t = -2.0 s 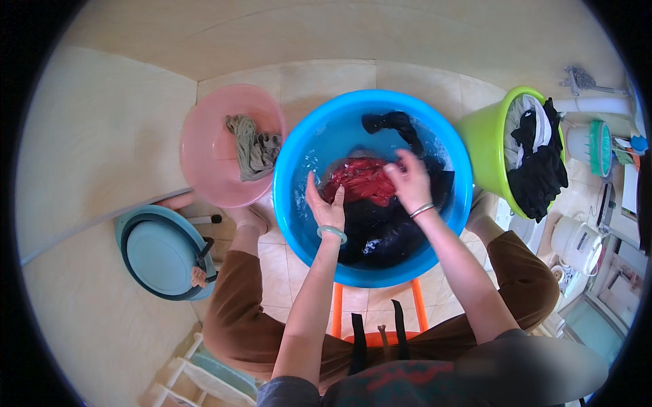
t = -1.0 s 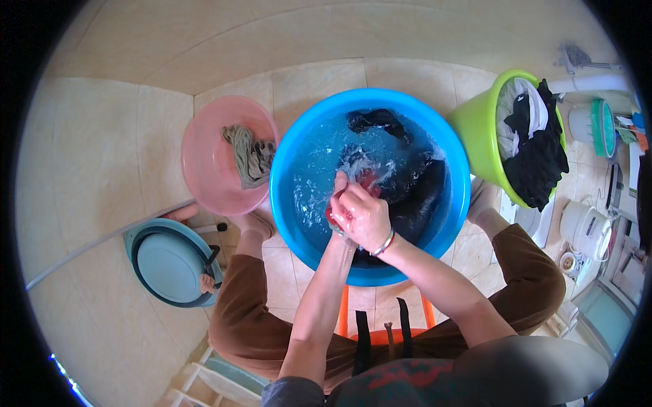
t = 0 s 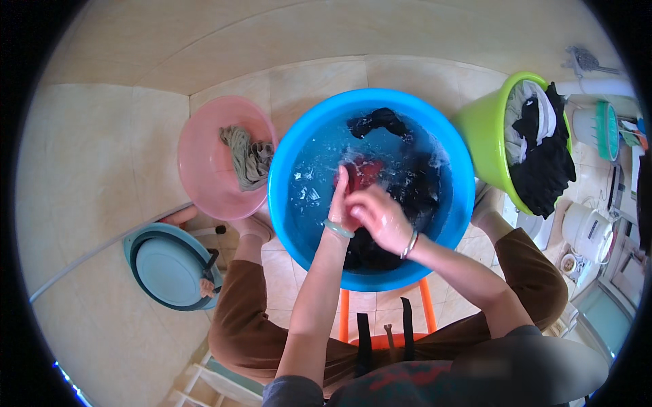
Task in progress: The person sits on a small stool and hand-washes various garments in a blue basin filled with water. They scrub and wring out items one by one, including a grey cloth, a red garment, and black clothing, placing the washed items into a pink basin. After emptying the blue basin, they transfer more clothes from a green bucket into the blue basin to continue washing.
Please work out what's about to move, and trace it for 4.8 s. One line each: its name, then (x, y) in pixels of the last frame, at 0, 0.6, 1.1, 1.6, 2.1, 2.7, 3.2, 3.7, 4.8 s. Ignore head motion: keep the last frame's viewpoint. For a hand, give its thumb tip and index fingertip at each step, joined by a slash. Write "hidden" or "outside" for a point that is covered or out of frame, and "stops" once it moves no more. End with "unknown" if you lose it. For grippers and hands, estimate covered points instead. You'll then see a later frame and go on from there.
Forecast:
red garment: (359, 180) (343, 201) (347, 193) (347, 201) (360, 206) (342, 182) (372, 213) (383, 235) (385, 300)
left hand: (345, 167)/(371, 166) (339, 191)/(354, 182) (347, 196)/(337, 185) (334, 183)/(351, 179) (338, 189)/(349, 184) (344, 191)/(351, 186) (354, 213)/(368, 196) (355, 224)/(388, 217) (439, 349)/(427, 342)
right hand: (361, 209)/(358, 201) (345, 192)/(351, 196) (385, 175)/(385, 171) (322, 269)/(318, 255) (363, 171)/(365, 175) (372, 195)/(368, 195) (381, 182)/(377, 172) (375, 228)/(377, 203) (357, 275)/(368, 297)

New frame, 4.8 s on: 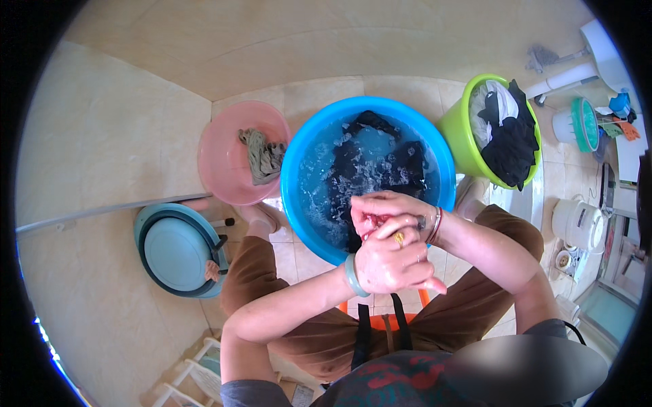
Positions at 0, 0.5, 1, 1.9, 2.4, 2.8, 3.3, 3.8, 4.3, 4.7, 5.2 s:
red garment: (378, 221) hidden hidden (265, 164) (271, 128) stops
large black garment: (375, 180) (375, 180) (375, 180) (375, 180) (369, 199) (385, 201) (380, 188) (381, 179) (380, 188) (385, 188) (385, 192)
left hand: (433, 283)/(419, 269) (417, 275)/(423, 268) (407, 252)/(408, 247) (242, 168)/(254, 166) (332, 188)/(313, 177) (364, 221)/(369, 214) (354, 195)/(348, 184) (343, 196)/(337, 200) (341, 199)/(325, 192) (367, 222)/(349, 213) (351, 202)/(350, 207)
right hand: (355, 200)/(365, 224) (348, 227)/(370, 243) (350, 218)/(363, 233) (297, 146)/(295, 155) (387, 217)/(386, 208) (394, 208)/(396, 205) (365, 166)/(374, 143) (400, 169)/(399, 163) (377, 188)/(382, 179) (390, 203)/(393, 193) (380, 201)/(381, 195)

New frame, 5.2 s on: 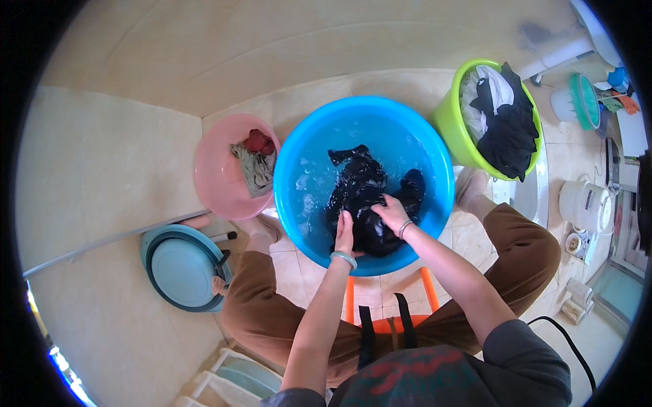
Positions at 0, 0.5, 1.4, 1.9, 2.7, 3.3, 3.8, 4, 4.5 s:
large black garment: (367, 203) (358, 226) (349, 215) (347, 204) (353, 221) (356, 213) (347, 215) (351, 220) (350, 214)
left hand: (342, 210)/(344, 214) (317, 225)/(344, 213) (332, 218)/(324, 211) (313, 212)/(345, 202) (330, 223)/(348, 214) (350, 218)/(342, 213) (311, 206)/(340, 195) (317, 218)/(345, 207) (331, 218)/(347, 208)
right hand: (372, 205)/(373, 198) (306, 288)/(323, 279) (367, 228)/(353, 205) (347, 243)/(344, 238) (329, 214)/(338, 217) (371, 224)/(375, 202) (332, 254)/(340, 241) (330, 291)/(338, 279) (332, 231)/(342, 229)

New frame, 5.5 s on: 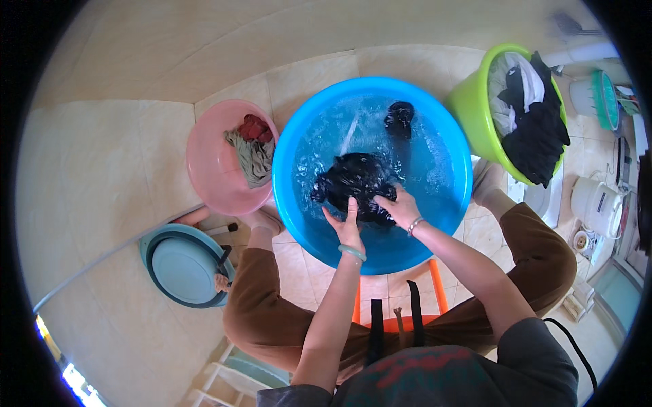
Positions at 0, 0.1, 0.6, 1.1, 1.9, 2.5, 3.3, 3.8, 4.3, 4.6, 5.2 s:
large black garment: (356, 185) (353, 186) (367, 213) (392, 218) (392, 213) (397, 221) (405, 234) (419, 212) (413, 243) (423, 252) (411, 283)
left hand: (353, 200)/(325, 208) (342, 200)/(349, 198) (342, 217)/(361, 207) (379, 219)/(395, 211) (375, 209)/(381, 191) (406, 245)/(403, 220) (381, 234)/(403, 223) (406, 248)/(383, 200) (428, 277)/(418, 253) (437, 297)/(456, 288) (435, 332)/(452, 325)
right hand: (377, 198)/(388, 192) (370, 203)/(380, 196) (381, 293)/(390, 271) (402, 225)/(393, 192) (389, 207)/(383, 185) (412, 195)/(393, 173) (422, 276)/(413, 207) (439, 189)/(437, 179) (432, 209)/(408, 219) (430, 221)/(415, 209) (378, 255)/(386, 270)

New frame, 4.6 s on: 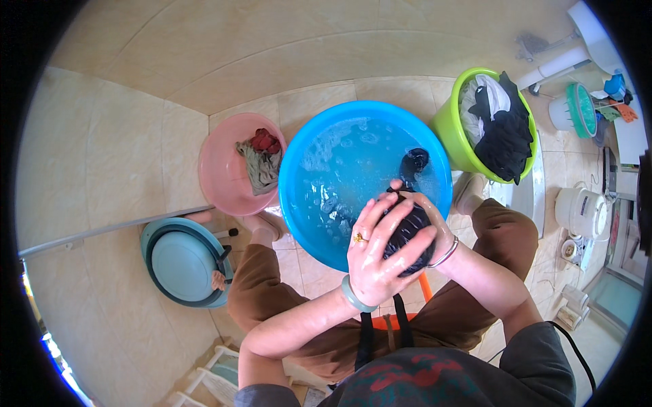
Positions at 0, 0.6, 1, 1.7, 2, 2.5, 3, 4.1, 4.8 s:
large black garment: (406, 235) (397, 263) (395, 268) (392, 225) (390, 222) (310, 190) (233, 181) (245, 163) (245, 163)
black sock: (413, 166) (413, 166) (413, 166) (413, 166) (413, 166) (413, 166) (413, 166) (398, 209) (383, 199)
left hand: (418, 257)/(429, 232) (421, 295)/(436, 283) (414, 293)/(428, 282) (410, 265)/(421, 262) (390, 219)/(381, 193) (281, 187)/(293, 178) (222, 186)/(229, 176) (357, 216)/(348, 208) (371, 199)/(383, 200)
right hand: (407, 193)/(395, 185) (368, 222)/(375, 238) (356, 241)/(376, 255) (362, 193)/(364, 211) (394, 173)/(366, 191) (329, 183)/(315, 187) (243, 188)/(241, 169) (411, 212)/(411, 193) (374, 233)/(379, 227)

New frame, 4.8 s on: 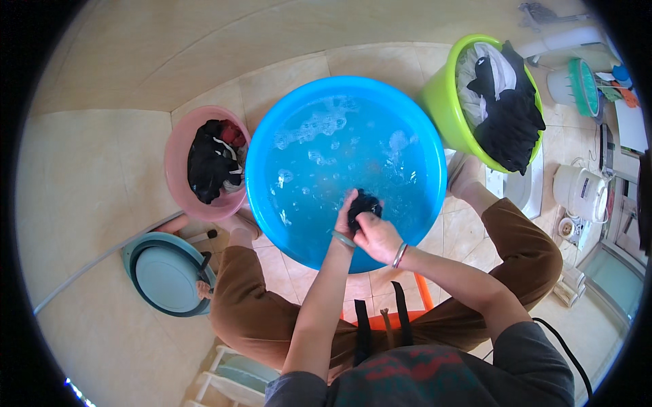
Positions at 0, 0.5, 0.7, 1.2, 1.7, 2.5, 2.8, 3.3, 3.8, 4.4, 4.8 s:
black sock: (364, 208) (352, 229) (347, 190) (338, 179) (339, 187) (348, 189) (352, 191) (344, 201) (344, 201) (343, 208) (346, 212)
left hand: (352, 190)/(366, 188) (334, 195)/(347, 194) (333, 196)/(330, 189) (369, 214)/(355, 200) (334, 179)/(329, 172) (326, 192)/(332, 187) (334, 193)/(341, 189) (321, 188)/(337, 191) (327, 190)/(337, 196) (333, 193)/(351, 195) (343, 194)/(361, 192)
right hand: (359, 231)/(363, 224) (338, 200)/(350, 203) (364, 173)/(376, 177) (358, 198)/(364, 189) (332, 233)/(331, 218) (368, 182)/(376, 179) (368, 193)/(367, 183) (312, 241)/(323, 234) (364, 178)/(369, 179) (354, 233)/(343, 223) (355, 179)/(350, 168)

